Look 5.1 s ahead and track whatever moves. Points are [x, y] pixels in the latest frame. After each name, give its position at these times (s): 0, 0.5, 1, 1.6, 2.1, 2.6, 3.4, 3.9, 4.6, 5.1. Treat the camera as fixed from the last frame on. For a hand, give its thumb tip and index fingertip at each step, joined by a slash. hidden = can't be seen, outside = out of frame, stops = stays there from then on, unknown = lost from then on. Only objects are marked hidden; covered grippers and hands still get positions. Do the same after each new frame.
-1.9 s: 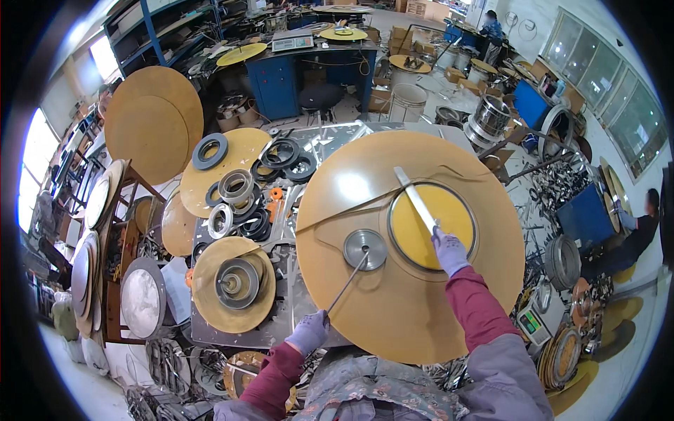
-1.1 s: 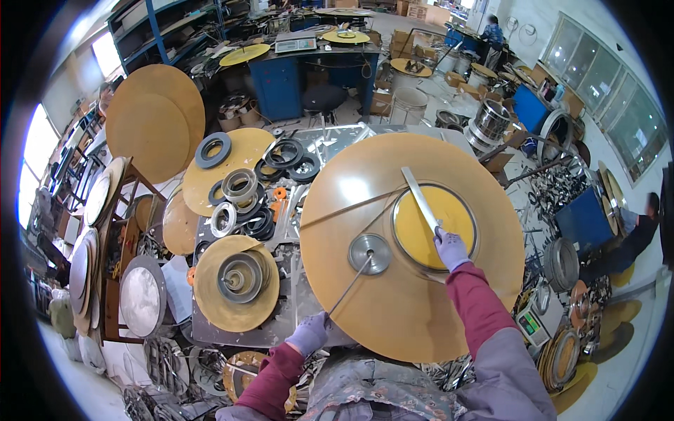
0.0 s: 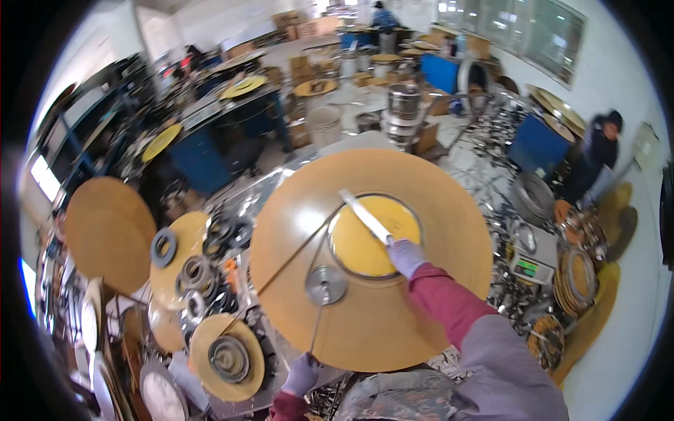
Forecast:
hooked metal rod: [317, 321] [304, 308] [314, 310] [317, 313] [323, 315] [324, 318] [328, 322] [334, 327] [329, 327] [322, 320]
long flat metal bar: [368, 219] [353, 221] [355, 222] [353, 222] [357, 223] [357, 223] [352, 231] [352, 236] [421, 224] [421, 222]
small steel roller disc: [325, 284] [309, 271] [318, 272] [321, 276] [326, 280] [327, 281] [330, 284] [337, 287] [333, 288] [319, 282]
left hand: [315, 362]/[312, 360] [303, 347]/[302, 347] [311, 349]/[312, 349] [316, 352]/[315, 351] [322, 353]/[321, 353] [323, 356]/[322, 356] [326, 360]/[323, 359] [330, 364]/[328, 363] [330, 365]/[328, 363] [327, 359]/[323, 358]
right hand: [391, 246]/[392, 247] [381, 249]/[382, 242] [384, 251]/[383, 243] [383, 251]/[384, 242] [388, 251]/[387, 241] [388, 251]/[388, 241] [386, 259]/[386, 249] [388, 263]/[386, 253] [448, 262]/[447, 249] [448, 257]/[447, 245]

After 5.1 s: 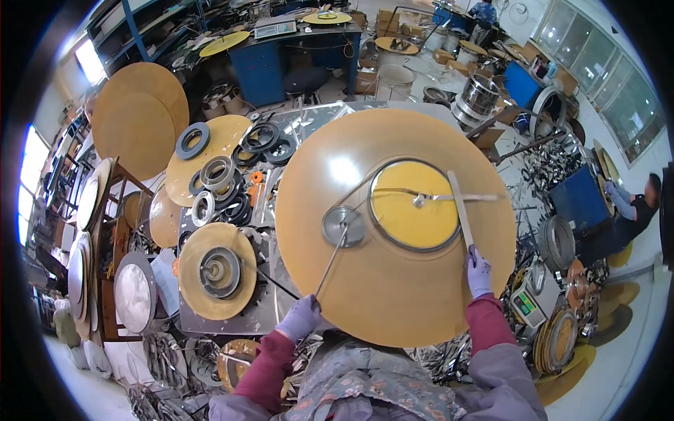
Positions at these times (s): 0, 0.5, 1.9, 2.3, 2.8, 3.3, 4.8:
hooked metal rod: [330, 265] [332, 269] [335, 265] [331, 256] [344, 298] [352, 288] [334, 277]
long flat metal bar: [461, 213] [467, 214] [379, 250] [373, 222] hidden hidden [428, 216]
small steel roller disc: [343, 226] [351, 231] [352, 227] [343, 217] [356, 233] [359, 241] [350, 238]
left hand: [318, 306]/[314, 304] [316, 306]/[313, 305] [321, 303]/[323, 305] [318, 297]/[317, 297] [341, 318]/[338, 314] [340, 331]/[336, 326] [317, 317]/[318, 313]
right hand: [471, 257]/[475, 246] [474, 257]/[478, 244] [412, 300]/[412, 284] [405, 271]/[408, 254] [250, 256]/[250, 245] [409, 143]/[407, 143] [444, 268]/[450, 253]

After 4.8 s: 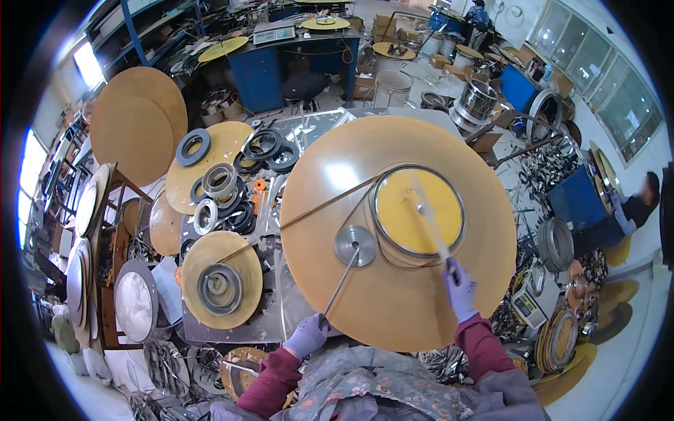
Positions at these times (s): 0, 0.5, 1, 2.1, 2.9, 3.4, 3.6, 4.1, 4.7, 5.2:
hooked metal rod: [340, 284] [333, 265] [339, 270] [345, 279] [347, 283] [348, 284] [348, 284] [340, 282] [339, 280] [340, 287]
long flat metal bar: [432, 223] [462, 214] [422, 190] [409, 194] [408, 195] [408, 195] [408, 196] [402, 206] [456, 224] [457, 221]
small steel roller disc: [355, 245] [345, 224] [356, 234] [362, 240] [363, 243] [364, 245] [364, 245] [356, 244] [352, 239] [352, 246]
left hand: [324, 325]/[324, 320] [323, 304]/[322, 304] [325, 311]/[325, 312] [332, 318]/[329, 317] [332, 321]/[331, 320] [336, 323]/[333, 322] [336, 324]/[333, 323] [322, 320]/[320, 317] [322, 318]/[322, 320] [326, 327]/[325, 324]
right hand: [448, 273]/[453, 258] [472, 258]/[475, 245] [439, 227]/[443, 220] [429, 233]/[432, 223] [427, 233]/[435, 224] [425, 235]/[433, 224] [427, 235]/[434, 226] [423, 246]/[429, 234] [454, 268]/[461, 259] [464, 266]/[469, 253]

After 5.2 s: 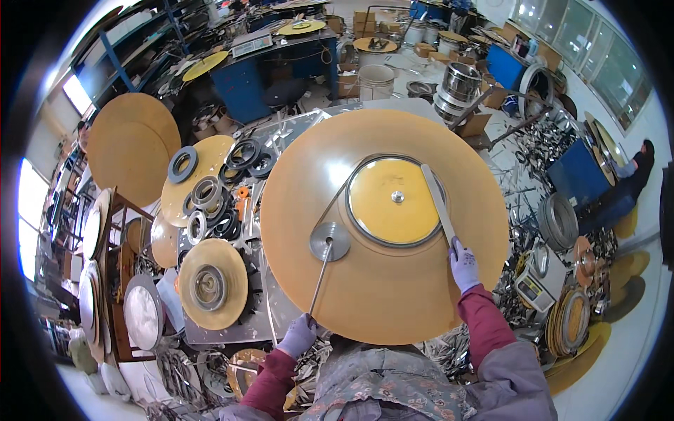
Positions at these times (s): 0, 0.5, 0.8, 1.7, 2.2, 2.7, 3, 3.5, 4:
hooked metal rod: [319, 282] [330, 285] [336, 288] [331, 277] [314, 299] [290, 276] [295, 264] [293, 251] [293, 251]
long flat metal bar: [439, 206] [454, 194] [446, 200] [451, 195] [372, 251] [381, 230] [457, 229] [460, 236] [460, 236]
small steel roller disc: [330, 241] [337, 242] [341, 244] [334, 234] [322, 202] stops
left hand: [314, 323]/[313, 320] [331, 326]/[330, 326] [339, 329]/[337, 328] [336, 319]/[335, 319] [326, 340]/[328, 335] [306, 319]/[295, 307] [318, 307]/[301, 293] [414, 272]/[408, 254] [531, 262]/[529, 259]
right hand: [452, 251]/[456, 237] [463, 243]/[467, 228] [466, 241]/[468, 226] [468, 242]/[470, 228] [413, 291]/[408, 274] [414, 282]/[415, 264] [465, 275]/[471, 262] [534, 284]/[534, 284] [544, 267]/[548, 269]

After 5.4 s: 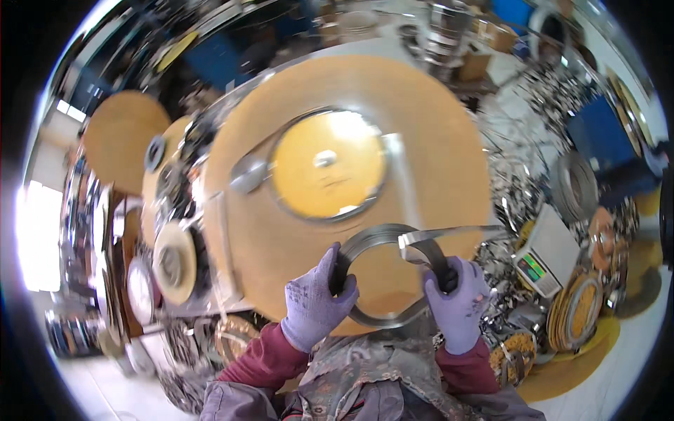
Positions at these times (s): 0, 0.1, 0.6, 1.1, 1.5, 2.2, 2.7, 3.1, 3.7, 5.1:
dark coil of metal strip: [388, 276] [317, 290] [257, 259] [249, 256] [248, 253] [250, 249] [251, 255] [252, 262] [241, 262] [234, 261]
white metal ring: [164, 213] [164, 213] [164, 213] [164, 213] [164, 213] [164, 213] [164, 213] [160, 213] [246, 250] [236, 263]
grey metal core ring: [171, 265] [171, 265] [171, 265] [171, 265] [171, 265] [171, 265] [160, 183] [167, 174] stops
left hand: [351, 281]/[336, 246] [285, 295]/[269, 270] [233, 263]/[226, 250] [233, 261]/[224, 246] [235, 257]/[227, 241] [245, 266]/[243, 249] [249, 260]/[242, 237] [250, 264]/[249, 246] [233, 262]/[228, 243] [238, 271]/[218, 250]
right hand: [433, 275]/[450, 264] [356, 284]/[369, 273] [277, 253]/[289, 241] [256, 280]/[251, 274] [245, 254]/[251, 251] [183, 274]/[173, 271] [159, 200]/[153, 198] [171, 222]/[162, 219] [257, 281]/[250, 271] [257, 260]/[258, 227]

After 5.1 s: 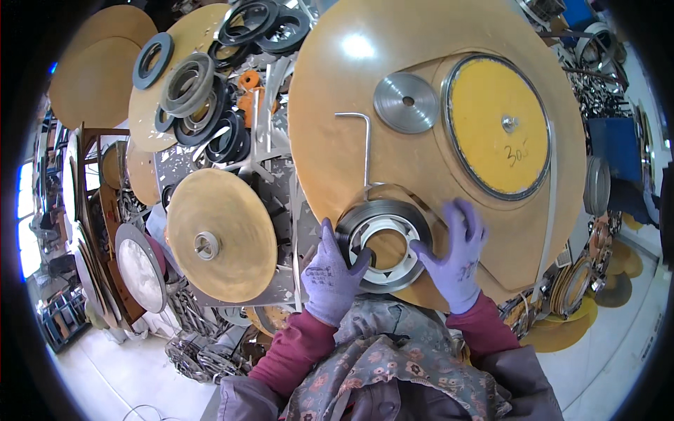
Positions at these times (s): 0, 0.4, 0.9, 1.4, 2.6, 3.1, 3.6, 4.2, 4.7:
long flat metal bar: [550, 216] [550, 216] [550, 216] [550, 216] [550, 216] [550, 216] [550, 216] [555, 238] hidden
dark coil of metal strip: [383, 246] [380, 251] [181, 276] [183, 256] [185, 249] [197, 240] [206, 245] [199, 264] [199, 264]
white metal ring: [384, 249] [383, 253] [201, 268] [196, 251] [193, 249] [199, 246] [204, 248] [199, 263] [199, 263]
left hand: [367, 254]/[323, 220] [369, 252]/[343, 239] [208, 267]/[186, 266] [208, 254]/[180, 244] [232, 255]/[214, 231] [222, 260]/[204, 233] [219, 259]/[202, 234] [352, 231]/[340, 202] [355, 240]/[345, 216]
right hand: [418, 242]/[445, 202] [407, 240]/[427, 214] [232, 239]/[227, 207] [244, 235]/[231, 190] [216, 175]/[210, 175] [463, 1]/outside unknown

